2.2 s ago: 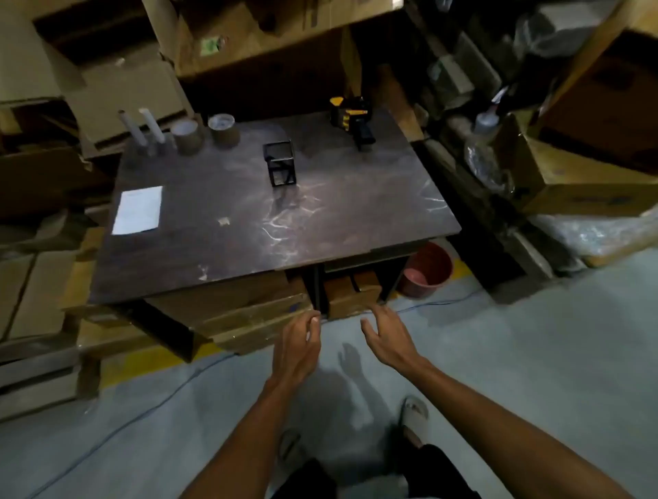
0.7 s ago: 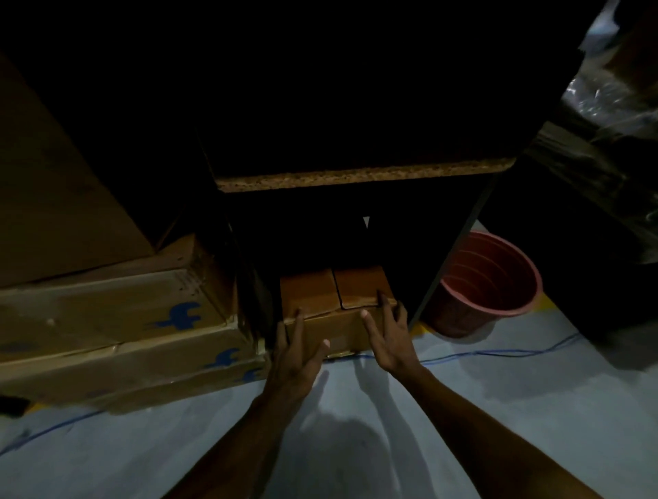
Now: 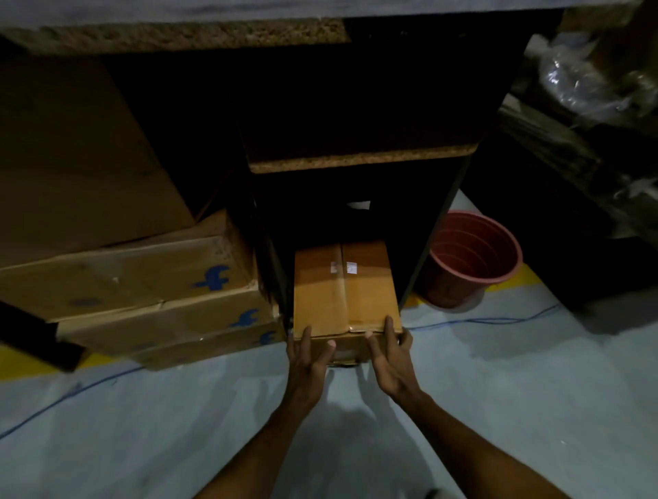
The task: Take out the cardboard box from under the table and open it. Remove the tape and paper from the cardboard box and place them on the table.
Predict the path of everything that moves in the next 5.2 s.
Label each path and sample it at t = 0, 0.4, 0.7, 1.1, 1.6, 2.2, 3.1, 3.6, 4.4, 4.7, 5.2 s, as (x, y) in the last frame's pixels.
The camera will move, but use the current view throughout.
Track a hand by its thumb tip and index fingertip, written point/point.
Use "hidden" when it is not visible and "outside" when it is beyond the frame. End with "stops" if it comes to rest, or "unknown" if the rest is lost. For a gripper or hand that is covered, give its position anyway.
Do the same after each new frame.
small brown cardboard box: (344, 298) (350, 358) (346, 361) (349, 374) (353, 425) (349, 419) (359, 437) (358, 428) (356, 440) (356, 480) (360, 477)
left hand: (337, 341)/(310, 326) (330, 458)/(308, 440) (319, 421)/(288, 403) (330, 452)/(293, 434) (347, 487)/(292, 457) (365, 457)/(341, 402) (290, 468)/(280, 410) (289, 469)/(271, 423) outside/(309, 457) outside outside
right hand: (370, 334)/(391, 316) (377, 450)/(403, 423) (387, 420)/(407, 397) (382, 449)/(411, 414) (394, 480)/(424, 457) (358, 456)/(396, 414) (440, 449)/(457, 394) (432, 453)/(446, 411) (399, 459)/(407, 471) outside outside

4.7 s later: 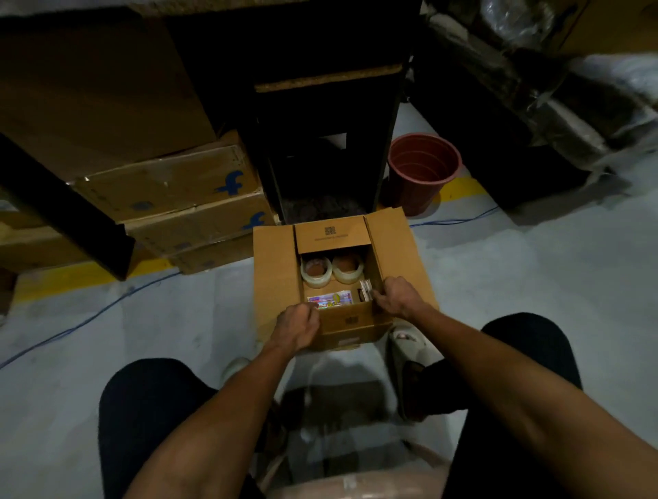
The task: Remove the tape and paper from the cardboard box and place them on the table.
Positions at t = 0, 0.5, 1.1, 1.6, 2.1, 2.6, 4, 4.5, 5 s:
small brown cardboard box: (337, 282) (341, 291) (339, 287) (338, 278) (340, 280) (334, 268) (338, 277) stops
left hand: (316, 308)/(313, 320) (343, 389)/(337, 356) (336, 365)/(329, 336) (327, 307)/(319, 298) (329, 284)/(325, 255) (318, 243)/(308, 215) (337, 322)/(331, 302) unknown
right hand: (373, 291)/(382, 300) (373, 365)/(368, 342) (371, 372)/(363, 340) (349, 294)/(353, 270) (346, 280)/(349, 248) (346, 242)/(346, 210) (353, 316)/(354, 305) unknown

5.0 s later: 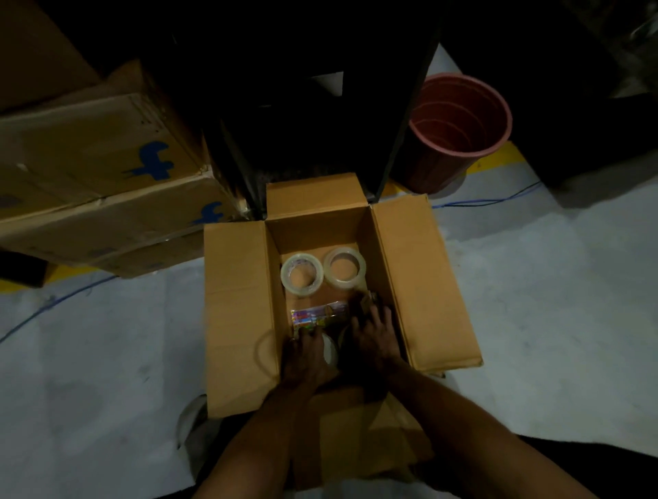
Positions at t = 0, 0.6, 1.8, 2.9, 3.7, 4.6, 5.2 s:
white label roll: (322, 352) (311, 328) hidden hidden hidden hidden hidden
yellow label roll: (355, 347) (357, 319) hidden hidden hidden hidden hidden
left hand: (341, 366)/(315, 328) (349, 381)/(308, 299) unknown
right hand: (362, 333)/(363, 319) (360, 378)/(363, 282) unknown

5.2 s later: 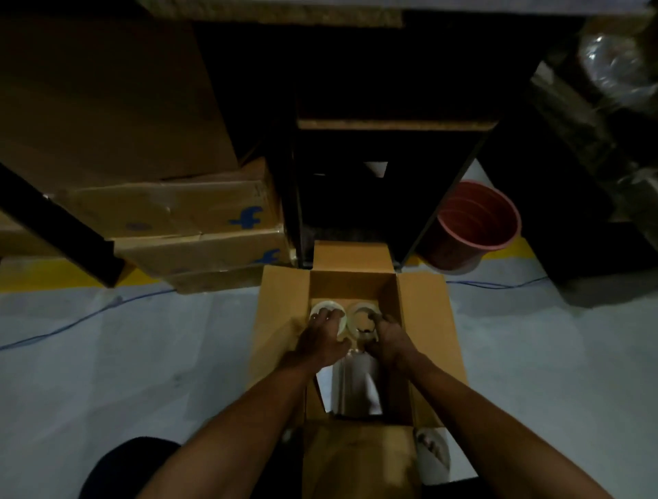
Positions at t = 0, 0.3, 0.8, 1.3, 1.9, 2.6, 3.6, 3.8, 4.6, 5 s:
clear tape roll with white core: (328, 317) (328, 317) (326, 319) (331, 317) (331, 316) (337, 309) (322, 185) (306, 55) outside outside
clear tape roll with brown core: (363, 320) (363, 320) (364, 320) (364, 320) (362, 320) (371, 315) (402, 179) (437, 45) outside outside
left hand: (350, 343)/(341, 313) (348, 341)/(338, 312) (351, 340)/(339, 311) (346, 339)/(339, 300) (344, 332)/(339, 299) (347, 336)/(345, 291) (347, 217)/(341, 131) (346, 84)/outside outside outside
right hand: (367, 346)/(375, 319) (363, 339)/(371, 317) (356, 345)/(364, 320) (356, 342)/(364, 308) (356, 336)/(356, 301) (371, 336)/(367, 291) (410, 221)/(382, 121) (448, 98)/outside outside outside

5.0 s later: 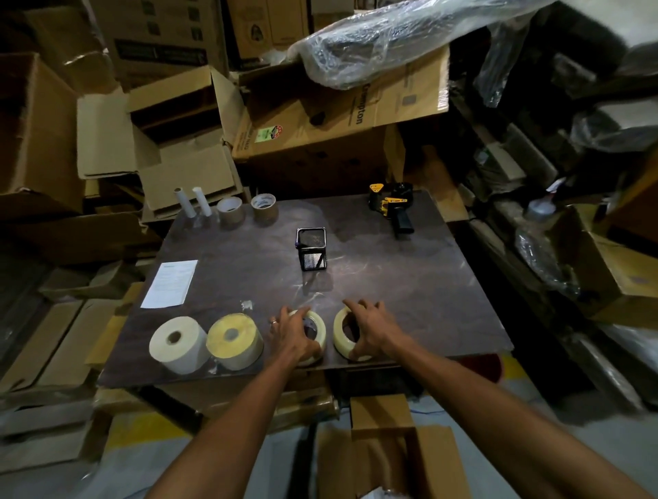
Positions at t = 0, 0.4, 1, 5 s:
stack of white papers: (382, 494) (382, 494) (382, 494) outside
left hand: (320, 350)/(307, 307) (319, 353)/(304, 308) (368, 393)/(360, 370) outside
right hand: (348, 357)/(346, 298) (350, 358)/(344, 304) (387, 383)/(396, 341) unknown

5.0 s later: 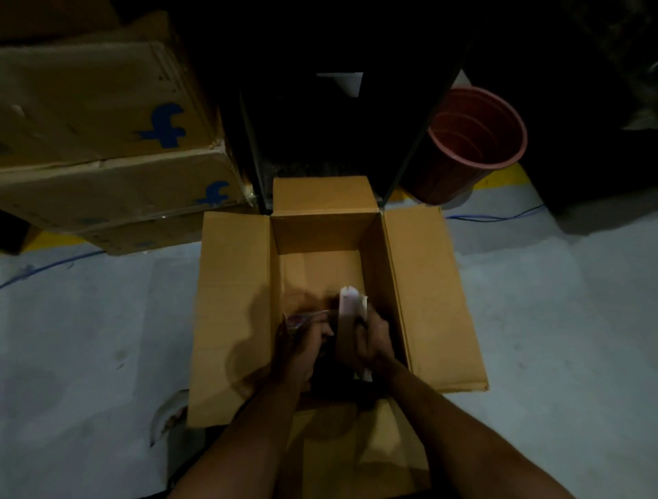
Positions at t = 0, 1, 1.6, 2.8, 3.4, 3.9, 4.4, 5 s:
stack of white papers: (352, 329) (323, 391) (290, 387) (311, 390) (324, 405) (320, 400) (336, 393) (322, 274)
single white printed sheet: hidden (374, 294) (348, 259) (393, 353) (363, 388) (362, 351) (335, 349) (323, 284)
left hand: (330, 326)/(337, 327) (326, 324)/(331, 310) (266, 307)/(293, 311) (274, 305)/(307, 304) (311, 364)/(332, 331) (324, 372)/(334, 327) (333, 366)/(326, 316) (315, 297)/(315, 263)

